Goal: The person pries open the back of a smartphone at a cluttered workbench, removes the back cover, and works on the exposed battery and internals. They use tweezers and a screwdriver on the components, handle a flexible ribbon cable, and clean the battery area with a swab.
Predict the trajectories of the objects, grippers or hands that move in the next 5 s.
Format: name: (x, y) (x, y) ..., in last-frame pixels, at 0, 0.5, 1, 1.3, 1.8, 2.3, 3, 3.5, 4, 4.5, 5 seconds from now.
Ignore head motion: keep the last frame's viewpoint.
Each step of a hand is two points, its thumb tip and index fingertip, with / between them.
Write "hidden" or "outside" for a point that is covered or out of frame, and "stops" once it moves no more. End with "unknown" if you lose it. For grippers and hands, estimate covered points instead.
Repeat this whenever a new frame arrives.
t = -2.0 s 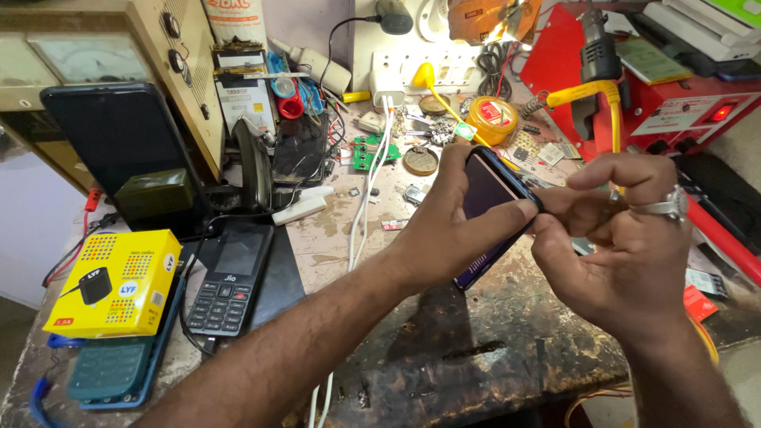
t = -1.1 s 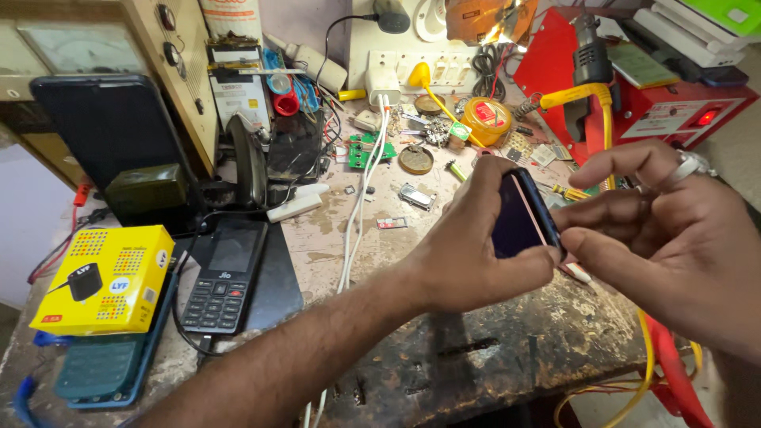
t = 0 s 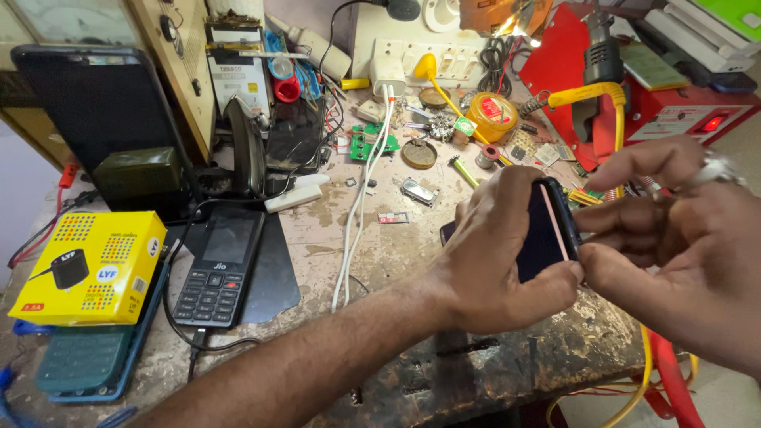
smartphone: (543, 229) (544, 228) (547, 230) (543, 240) (533, 242) (542, 194) (452, 232) (454, 235) (445, 226) (442, 227) (439, 229)
left hand: (566, 280)/(538, 188) (558, 241)/(542, 189) (552, 229)/(555, 181) (544, 205)/(542, 188) (528, 187)/(530, 168) (502, 180)/(438, 136) (445, 165)/(428, 166) (451, 161)/(415, 165) (450, 161)/(405, 139) (463, 178)/(425, 133) (445, 151)/(430, 134)
right hand: (590, 259)/(603, 197) (584, 239)/(552, 182) (577, 216)/(549, 183) (561, 197)/(544, 182) (553, 219)/(531, 179) (623, 199)/(620, 151) (481, 278)/(489, 236) (495, 262)/(502, 239) (489, 264)/(492, 263) (473, 288)/(484, 272) (462, 288)/(486, 226)

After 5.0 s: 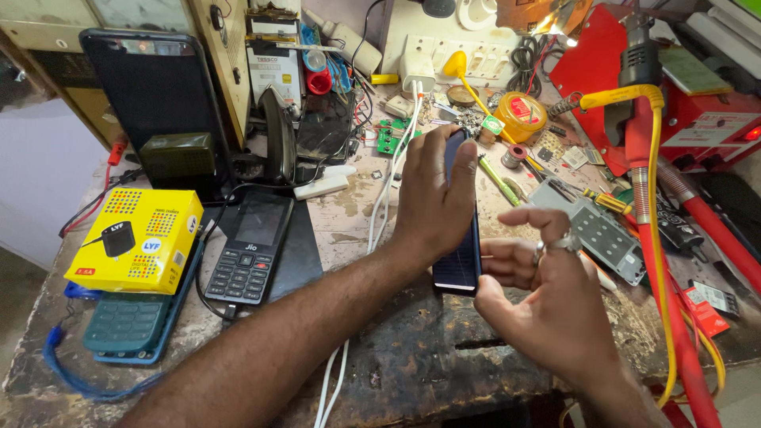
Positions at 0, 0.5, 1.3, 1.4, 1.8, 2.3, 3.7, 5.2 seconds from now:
smartphone: (459, 226) (461, 223) (470, 224) (473, 226) (475, 224) (488, 228) (482, 226) (477, 233)
left hand: (469, 149)/(455, 131) (476, 152)/(459, 133) (490, 154)/(477, 135) (492, 155)/(480, 135) (481, 179)/(485, 135) (508, 216)/(502, 135) (487, 204)/(475, 145) (488, 217)/(482, 150)
right hand: (479, 286)/(506, 225) (481, 246)/(509, 169) (490, 233)/(503, 141) (493, 228)/(506, 150) (497, 210)/(513, 128) (516, 203)/(513, 136) (516, 316)/(534, 268) (499, 263)/(536, 212)

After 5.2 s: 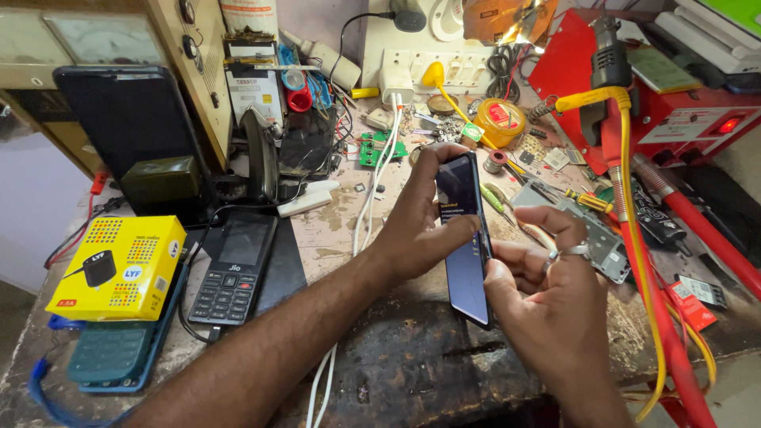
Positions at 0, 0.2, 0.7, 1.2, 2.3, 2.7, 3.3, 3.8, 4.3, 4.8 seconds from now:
smartphone: (465, 239) (466, 238) (468, 239) (468, 240) (471, 240) (469, 240) (463, 239) (466, 238) (479, 230) (499, 213)
left hand: (475, 223)/(465, 156) (474, 223)/(473, 145) (479, 212)/(481, 145) (479, 213)/(482, 144) (483, 210)/(479, 149) (472, 196)/(477, 153) (462, 164)/(472, 154) (469, 160)/(483, 154) (505, 201)/(460, 130) (529, 244)/(483, 97)
right hand: (489, 267)/(522, 215) (492, 266)/(525, 216) (494, 267)/(529, 223) (496, 266)/(531, 222) (504, 265)/(536, 215) (496, 268)/(524, 220) (491, 266)/(520, 221) (493, 264)/(527, 219) (515, 258)/(537, 221) (548, 211)/(547, 181)

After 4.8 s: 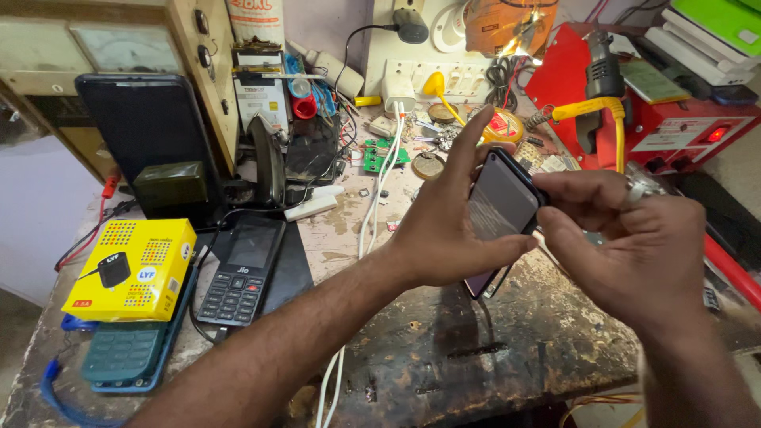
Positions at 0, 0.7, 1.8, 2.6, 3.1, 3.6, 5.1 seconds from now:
smartphone: (499, 218) (523, 219) (508, 215) (481, 261) (471, 288) (468, 294) (446, 282)
black plastic phone back frame: hidden hidden hidden (481, 261) (471, 288) (469, 294) (443, 275)
left hand: (529, 247)/(483, 106) (538, 265)/(511, 134) (525, 269)/(491, 173) (436, 162)/(433, 140) (423, 323)/(439, 209) (419, 331)/(434, 212) (432, 330)/(441, 207)
right hand: (547, 215)/(545, 187) (583, 218)/(579, 205) (540, 131)/(521, 133) (502, 325)/(535, 235) (512, 341)/(509, 245) (504, 342)/(497, 250) (458, 291)/(455, 277)

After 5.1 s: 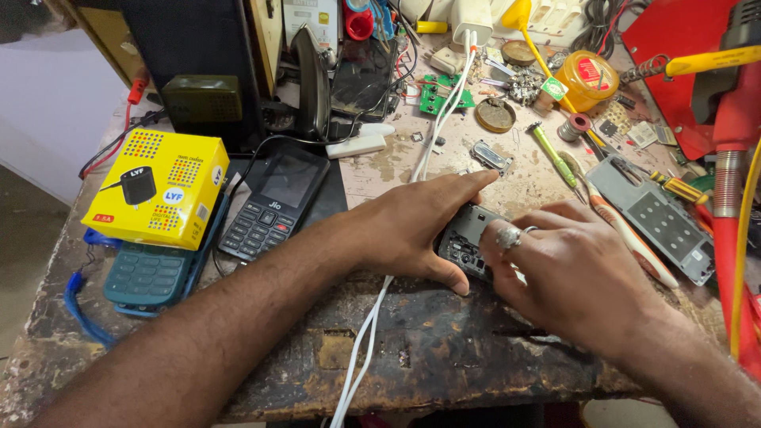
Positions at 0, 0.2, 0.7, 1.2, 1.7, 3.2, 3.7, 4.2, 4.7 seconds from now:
smartphone: (485, 250) (488, 250) (486, 249) (479, 244) (478, 244) (506, 269) (506, 269) (499, 272) (488, 270)
black plastic phone back frame: (483, 241) (484, 242) (481, 241) (478, 238) (479, 237) (539, 144) (523, 151) stops
left hand: (461, 296)/(493, 167) (462, 295)/(495, 166) (462, 294)/(495, 168) (464, 295)/(496, 167) (464, 294)/(496, 168) (436, 150)/(425, 114) (456, 265)/(468, 170) (435, 299)/(461, 202) (423, 294)/(453, 202)
right hand: (496, 260)/(496, 245) (503, 268)/(512, 252) (503, 272)/(516, 255) (501, 271)/(496, 251) (505, 283)/(486, 253) (581, 183)/(596, 153) (571, 186)/(592, 152) (588, 270)/(584, 257) (539, 344)/(569, 262)

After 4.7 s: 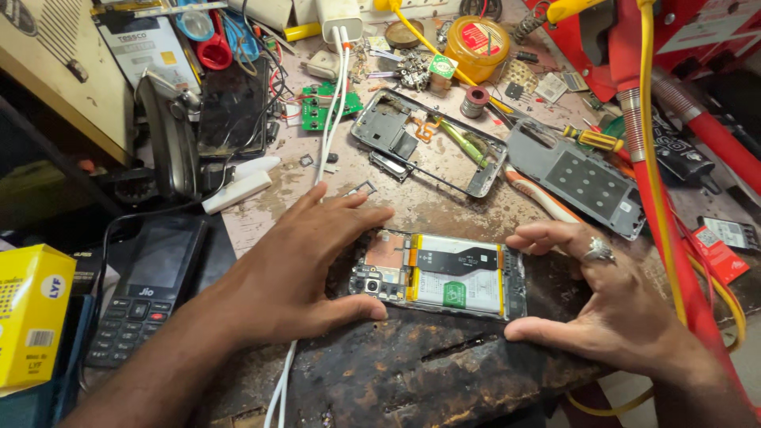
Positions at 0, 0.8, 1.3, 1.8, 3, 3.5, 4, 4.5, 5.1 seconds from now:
left hand: (379, 317)/(386, 211) (380, 315)/(384, 205) (386, 316)/(391, 203) (388, 313)/(394, 203) (383, 304)/(383, 220) (385, 305)/(382, 217) (379, 302)/(385, 217) (372, 309)/(389, 218) (371, 306)/(377, 212)
right hand: (514, 332)/(524, 238) (507, 335)/(498, 254) (515, 326)/(498, 234) (520, 325)/(501, 233) (527, 316)/(517, 245) (519, 315)/(540, 276) (518, 333)/(521, 232) (509, 336)/(525, 234) (571, 234)/(560, 226)

